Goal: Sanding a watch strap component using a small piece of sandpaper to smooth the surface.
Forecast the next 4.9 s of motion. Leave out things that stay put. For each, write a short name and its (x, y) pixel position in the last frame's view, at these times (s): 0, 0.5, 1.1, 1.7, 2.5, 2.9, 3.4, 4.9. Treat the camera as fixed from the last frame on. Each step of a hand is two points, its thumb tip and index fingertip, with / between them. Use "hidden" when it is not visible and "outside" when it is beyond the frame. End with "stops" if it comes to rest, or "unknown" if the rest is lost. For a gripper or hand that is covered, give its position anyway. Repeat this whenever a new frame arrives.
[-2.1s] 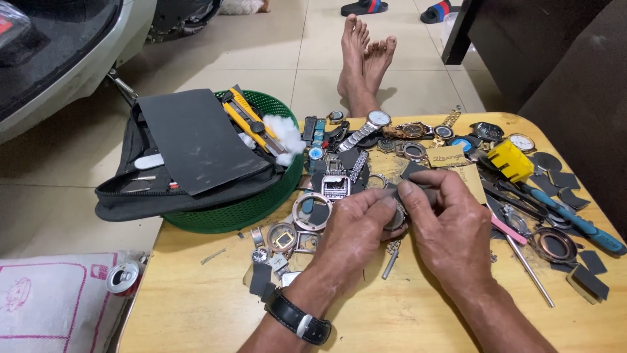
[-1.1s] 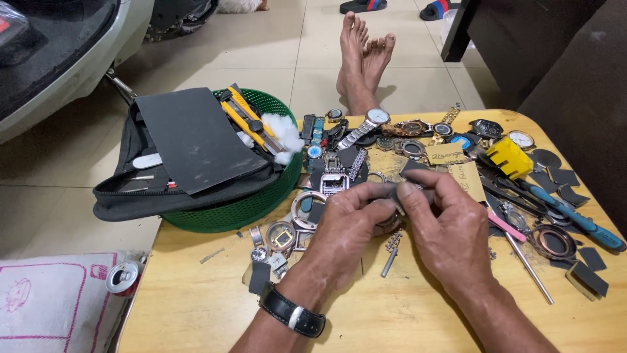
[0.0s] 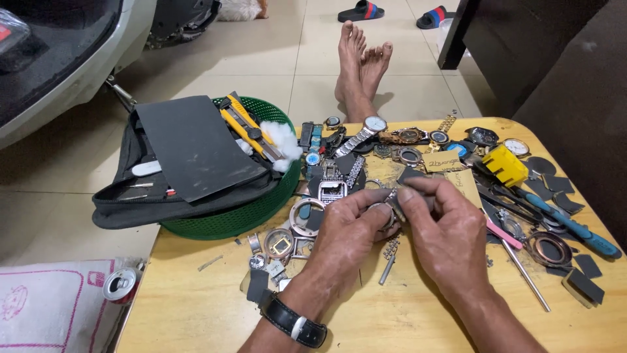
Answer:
small dark sandpaper pad: (401, 200) (414, 198) (402, 203) (406, 203) (398, 205) (400, 202) stops
right hand: (404, 198)/(407, 185) (422, 190)/(419, 176) (406, 188)/(408, 182) (408, 187)/(413, 182) (404, 201)/(405, 193) (406, 194)/(407, 190) (408, 192)/(410, 188) (408, 187)/(407, 188)

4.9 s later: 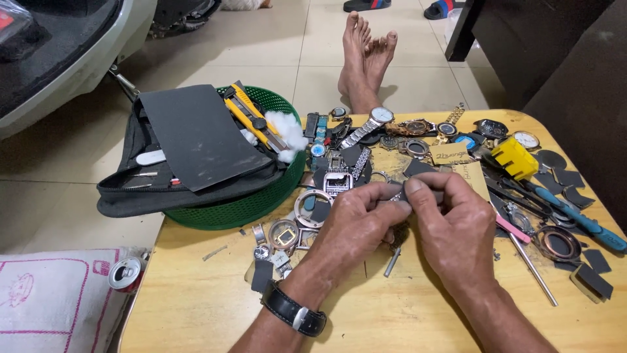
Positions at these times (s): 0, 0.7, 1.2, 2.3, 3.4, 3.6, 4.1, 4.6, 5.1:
left hand: (404, 209)/(402, 196) (399, 211)/(407, 202) (401, 209)/(407, 203) (399, 205)/(407, 208) (387, 205)/(400, 195) (388, 206)/(404, 196) (387, 205)/(399, 195) (388, 205)/(404, 198) (390, 211)/(408, 192)
right hand: (415, 181)/(413, 181) (416, 189)/(418, 184) (417, 188)/(416, 186) (417, 185)/(420, 177) (408, 193)/(410, 185) (409, 192)/(415, 177) (407, 196)/(414, 179) (416, 187)/(422, 179) (410, 190)/(409, 181)

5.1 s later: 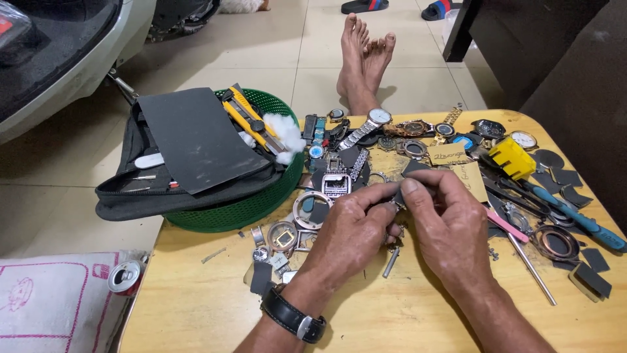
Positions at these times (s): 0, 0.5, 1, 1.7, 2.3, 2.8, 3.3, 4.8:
left hand: (389, 211)/(407, 192) (396, 214)/(411, 215) (397, 212)/(411, 219) (385, 213)/(403, 191) (388, 215)/(386, 172) (391, 214)/(392, 174) (396, 213)/(393, 182) (397, 222)/(403, 197)
right hand: (409, 190)/(408, 180) (416, 186)/(426, 172) (416, 189)/(427, 172) (408, 190)/(413, 183) (404, 195)/(407, 189) (413, 188)/(418, 182) (415, 190)/(426, 170) (409, 189)/(412, 174)

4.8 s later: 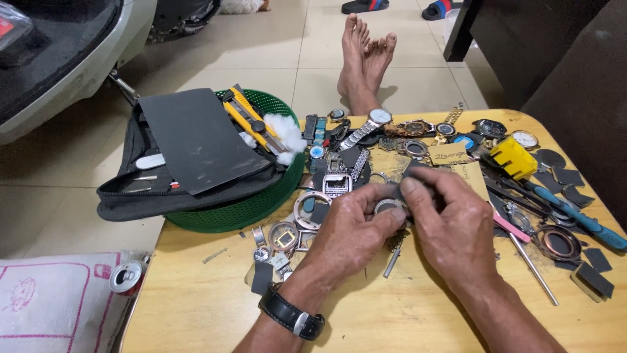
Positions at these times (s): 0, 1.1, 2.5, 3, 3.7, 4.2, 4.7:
small dark sandpaper pad: (403, 196) (409, 195) (418, 189) (409, 199) (398, 195) (409, 193) (401, 194)
left hand: (398, 221)/(405, 196) (399, 206)/(398, 186) (392, 209)/(381, 169) (395, 216)/(384, 172) (393, 219)/(382, 165) (385, 216)/(382, 170) (389, 213)/(381, 170)
right hand: (411, 188)/(413, 173) (418, 188)/(422, 185) (426, 194)/(429, 175) (414, 189)/(414, 177) (408, 190)/(407, 177) (416, 188)/(416, 177) (415, 184)/(414, 178)

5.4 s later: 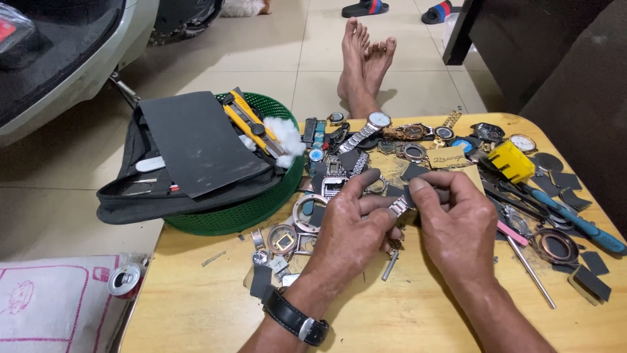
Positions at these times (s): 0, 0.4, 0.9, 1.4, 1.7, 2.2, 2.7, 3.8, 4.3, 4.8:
small dark sandpaper pad: (409, 196) (409, 197) (405, 202) (408, 196) (406, 197) (425, 191) (397, 200) (410, 199) (404, 200) (400, 205)
left hand: (386, 214)/(372, 173) (385, 218)/(373, 173) (398, 216)/(405, 207) (396, 212)/(405, 208) (400, 210)/(409, 208) (398, 209)/(404, 205) (390, 207)/(397, 201) (392, 210)/(399, 207) (394, 212)/(405, 209) (383, 209)/(395, 206)
right hand: (418, 184)/(420, 180) (415, 187)/(418, 182) (413, 193)/(417, 176) (416, 189)/(423, 174) (415, 190)/(419, 177) (436, 186)/(441, 176) (402, 199)/(408, 186) (417, 193)/(422, 182) (409, 195)/(407, 186) (407, 190)/(405, 186)

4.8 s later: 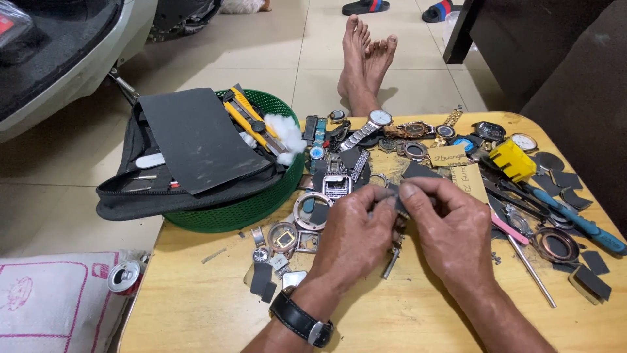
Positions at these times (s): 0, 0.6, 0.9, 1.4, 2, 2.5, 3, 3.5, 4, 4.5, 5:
silver watch case with metal link strap: (397, 218) (394, 211) (393, 206) (392, 205) (395, 202) (390, 209) (382, 209) (385, 207) (388, 208) stops
small dark sandpaper pad: (402, 203) (400, 200) (401, 201) (410, 194) (407, 192) (393, 196) (396, 194) (399, 193) (406, 190) (401, 192) (409, 191)
left hand: (385, 207)/(397, 204) (385, 202)/(399, 200) (390, 205)/(402, 200) (389, 202)/(400, 192) (394, 207)/(405, 196) (386, 207)/(400, 195) (390, 207)/(388, 172) (388, 218)/(377, 173) (390, 221)/(378, 173) (395, 220)/(380, 177) (392, 220)/(383, 176)
right hand: (409, 189)/(407, 185) (409, 186)/(404, 183) (408, 195)/(408, 188) (400, 202)/(404, 182) (414, 187)/(434, 169) (399, 188)/(404, 177) (408, 186)/(407, 174) (410, 186)/(409, 174) (412, 187)/(415, 173) (408, 188)/(416, 177) (417, 181)/(430, 183)

